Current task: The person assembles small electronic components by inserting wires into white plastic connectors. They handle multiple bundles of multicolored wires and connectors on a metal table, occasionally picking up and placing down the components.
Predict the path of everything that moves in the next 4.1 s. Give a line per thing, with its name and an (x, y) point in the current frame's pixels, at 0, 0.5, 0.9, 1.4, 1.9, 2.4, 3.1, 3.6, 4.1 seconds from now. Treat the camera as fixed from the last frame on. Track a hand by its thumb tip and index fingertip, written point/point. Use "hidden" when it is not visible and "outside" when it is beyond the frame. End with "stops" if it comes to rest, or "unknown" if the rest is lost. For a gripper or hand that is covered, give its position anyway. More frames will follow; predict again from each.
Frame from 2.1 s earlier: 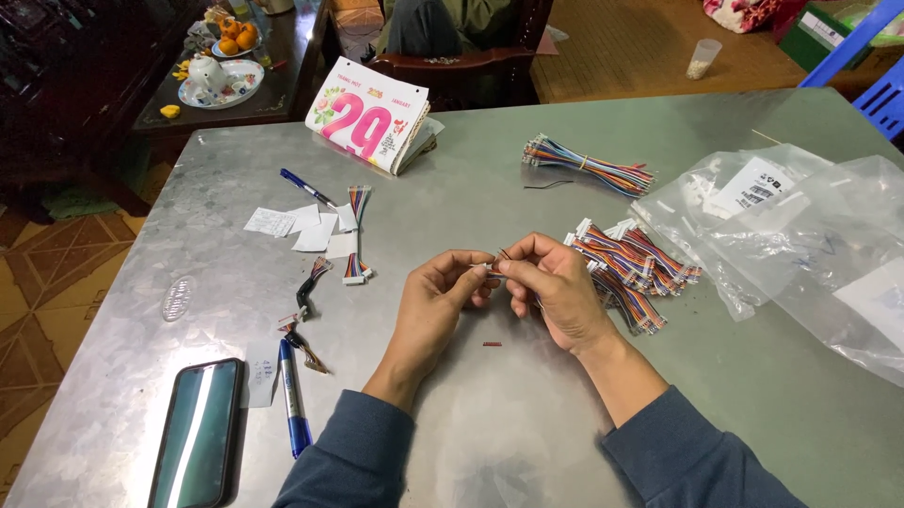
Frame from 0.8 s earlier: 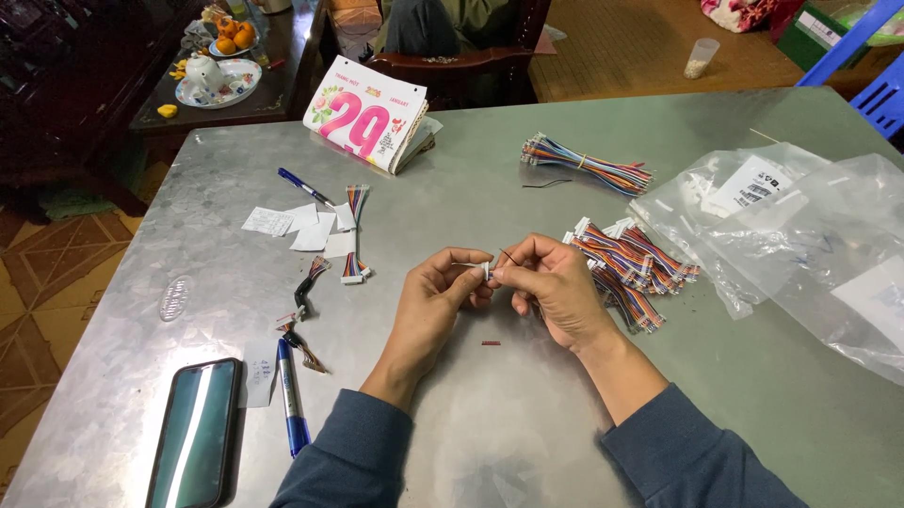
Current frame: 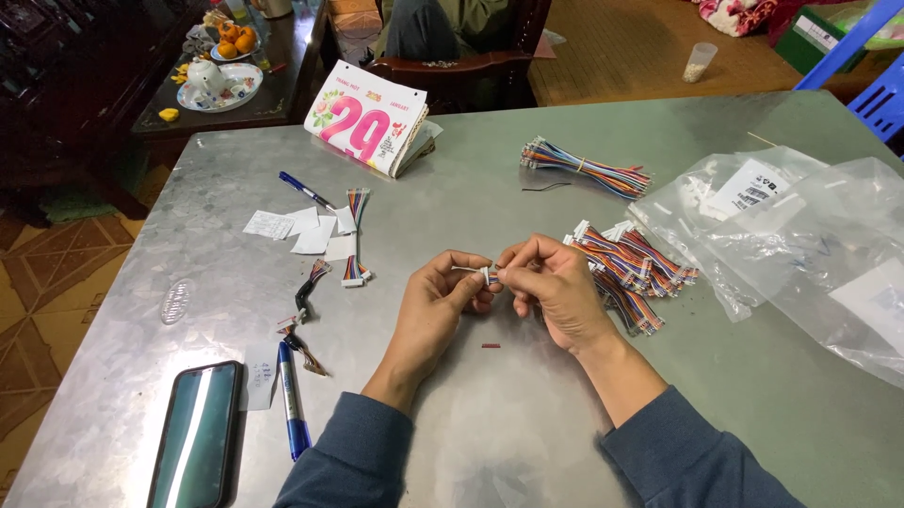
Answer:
pile of short multicolored wire harnesses: (626, 270) (626, 270) (626, 270) (583, 276) (543, 275) (517, 273) (495, 275) stops
left hand: (482, 276)/(489, 262) (481, 275)/(490, 264) (479, 274)/(490, 263) (437, 277)/(444, 246) (457, 284)/(457, 277) (426, 283)/(425, 267) (454, 290)/(444, 252) (452, 290)/(465, 245) (457, 282)/(458, 231)
right hand: (497, 276)/(509, 272) (495, 283)/(506, 281) (494, 279)/(502, 275) (577, 250)/(594, 229) (526, 290)/(562, 233) (487, 296)/(570, 217) (481, 327)/(524, 227) (485, 320)/(511, 237) (501, 301)/(502, 242)

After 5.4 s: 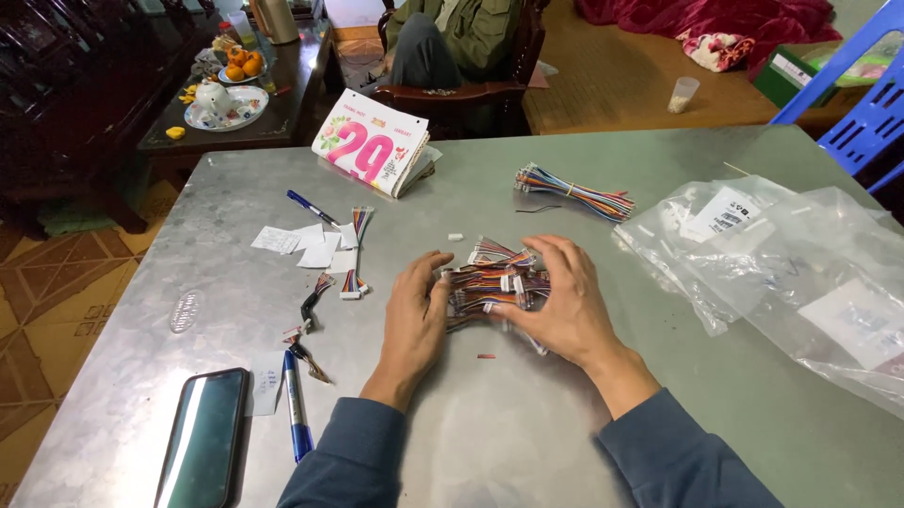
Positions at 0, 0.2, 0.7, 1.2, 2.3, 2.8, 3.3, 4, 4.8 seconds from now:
pile of short multicolored wire harnesses: (492, 285) (496, 291) (489, 302) (480, 298) (475, 284) (476, 279) (473, 292) (472, 280) (481, 274)
left hand: (442, 278)/(451, 254) (463, 312)/(460, 265) (466, 311)/(472, 268) (456, 290)/(459, 281) (431, 286)/(439, 259) (431, 289)/(434, 259) (432, 290)/(448, 273) (442, 291)/(449, 272) (432, 292)/(448, 261)
right hand: (496, 307)/(524, 239) (533, 305)/(539, 269) (506, 280)/(507, 263) (469, 351)/(487, 247) (491, 274)/(489, 245) (477, 298)/(489, 249) (442, 229)/(442, 235) (489, 300)/(490, 264) (473, 315)/(494, 240)

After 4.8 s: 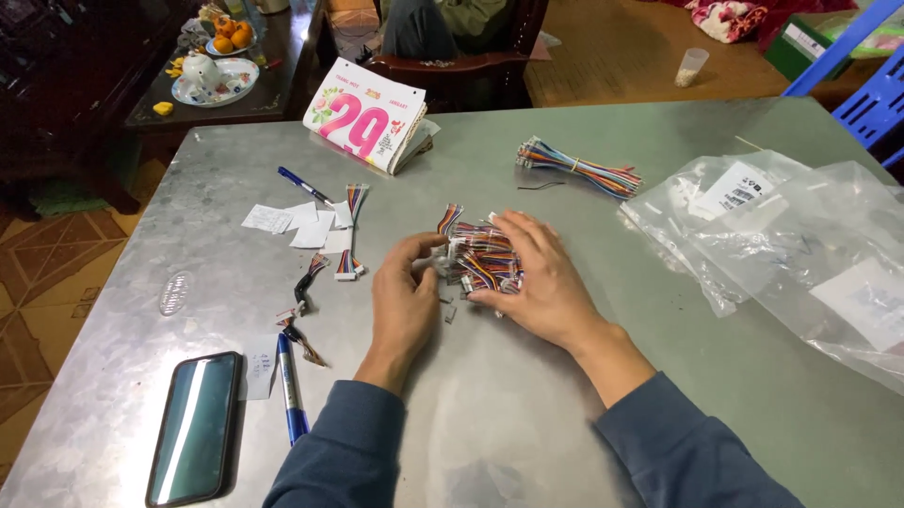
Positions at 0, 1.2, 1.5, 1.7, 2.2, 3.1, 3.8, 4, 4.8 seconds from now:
pile of short multicolored wire harnesses: (480, 255) (493, 239) stops
short multicolored wire harness: hidden (521, 247) (508, 273) (511, 263) (482, 248) (509, 258) (495, 255) (490, 256) (529, 242)
left hand: (429, 273)/(446, 241) (484, 305)/(482, 320) (490, 295)/(502, 284) (498, 290)/(492, 269) (474, 271)/(480, 274) (494, 290)/(493, 304) (494, 279)/(501, 292) (489, 273)/(500, 285) (480, 301)/(480, 290)
right hand: (472, 297)/(495, 219) (526, 249)/(525, 241) (506, 270)/(504, 264) (518, 250)/(517, 250) (502, 254)/(501, 259) (489, 272)/(496, 274) (511, 248)/(510, 256) (496, 260)/(502, 267) (517, 251)/(518, 254)

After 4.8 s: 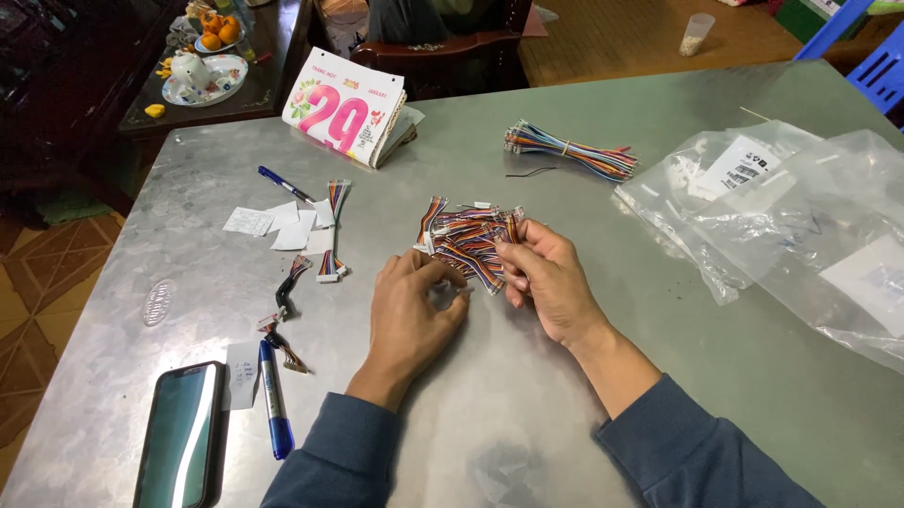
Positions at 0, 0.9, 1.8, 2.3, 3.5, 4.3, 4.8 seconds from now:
short multicolored wire harness: (510, 234) (488, 257) (483, 259) (480, 256) (493, 250) (481, 256) (489, 255)
left hand: (463, 298)/(463, 286) (464, 259)/(464, 249) (457, 261)/(467, 247) (463, 261)/(466, 248) (464, 271)/(471, 241) (461, 261)/(467, 250) (469, 275)/(472, 246)
right hand: (497, 245)/(499, 247) (479, 260)/(485, 251) (469, 278)/(477, 270) (473, 271)/(477, 269) (477, 270)/(487, 265) (467, 270)/(476, 265) (479, 273)/(493, 266)

